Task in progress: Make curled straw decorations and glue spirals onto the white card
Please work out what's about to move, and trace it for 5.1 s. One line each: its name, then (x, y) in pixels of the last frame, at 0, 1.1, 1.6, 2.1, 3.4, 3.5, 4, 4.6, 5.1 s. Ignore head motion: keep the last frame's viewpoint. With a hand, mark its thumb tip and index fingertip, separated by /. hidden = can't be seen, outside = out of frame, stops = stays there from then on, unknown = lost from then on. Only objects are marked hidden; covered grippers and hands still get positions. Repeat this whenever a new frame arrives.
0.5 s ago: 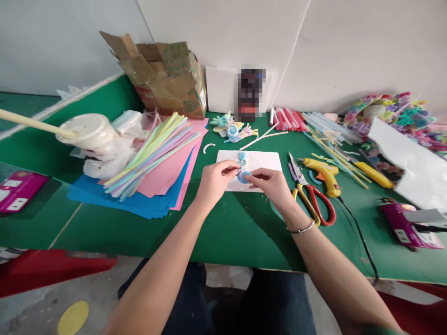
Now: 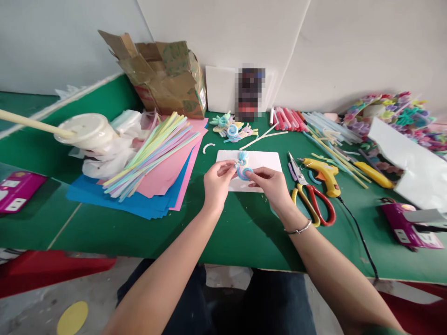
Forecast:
left hand: (237, 165)/(236, 163) (242, 167)/(239, 165) (246, 170)/(243, 168) (244, 170)/(243, 168) (240, 174)/(249, 173) (240, 174)/(248, 174) (240, 167)/(241, 165) (243, 166)/(241, 165) (239, 164)/(239, 167)

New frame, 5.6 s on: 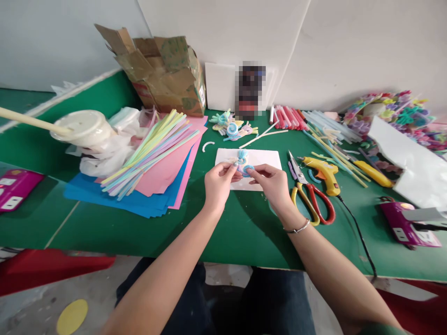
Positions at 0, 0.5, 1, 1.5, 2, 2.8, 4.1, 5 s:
left hand: (239, 161)/(238, 169) (239, 162)/(239, 169) (240, 164)/(241, 164) (241, 165)/(242, 161) (244, 166)/(242, 162) (247, 168)/(241, 157) (241, 168)/(243, 168) (244, 171)/(249, 169)

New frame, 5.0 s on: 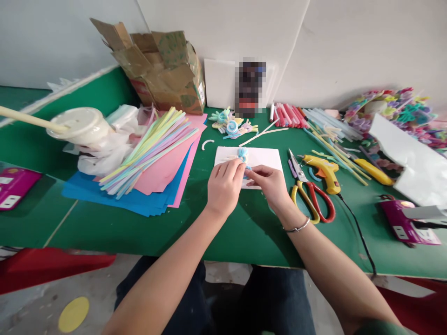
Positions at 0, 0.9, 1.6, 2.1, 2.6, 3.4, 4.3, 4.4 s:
left hand: (244, 170)/(249, 167) (248, 174)/(255, 176) (241, 167)/(240, 161) (243, 165)/(244, 162) (245, 168)/(245, 160) (245, 165)/(244, 162) (243, 167)/(247, 166) (241, 169)/(246, 168)

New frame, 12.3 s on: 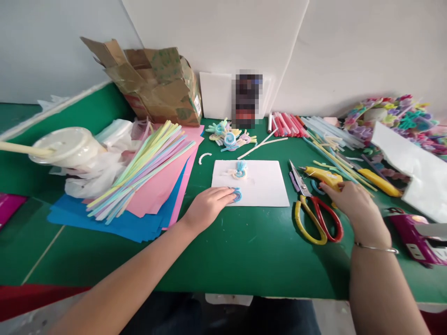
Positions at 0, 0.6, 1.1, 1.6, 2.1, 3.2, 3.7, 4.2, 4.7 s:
yellow hot glue gun: (330, 179) (303, 180) (277, 182) (272, 182) (273, 181) (273, 180) (274, 181) stops

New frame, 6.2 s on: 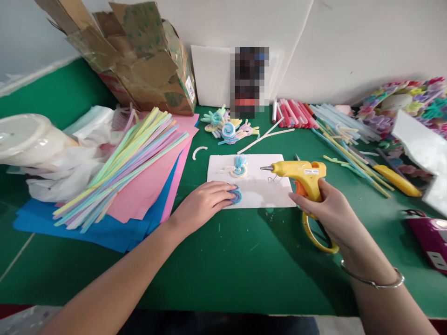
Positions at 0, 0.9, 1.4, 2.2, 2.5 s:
yellow hot glue gun: (305, 174) (300, 171) (318, 166) (334, 173) (333, 171)
right hand: (287, 192)/(302, 193) (291, 187)/(285, 186) (308, 176)/(310, 177) (336, 172)/(344, 181) (301, 191)/(301, 187)

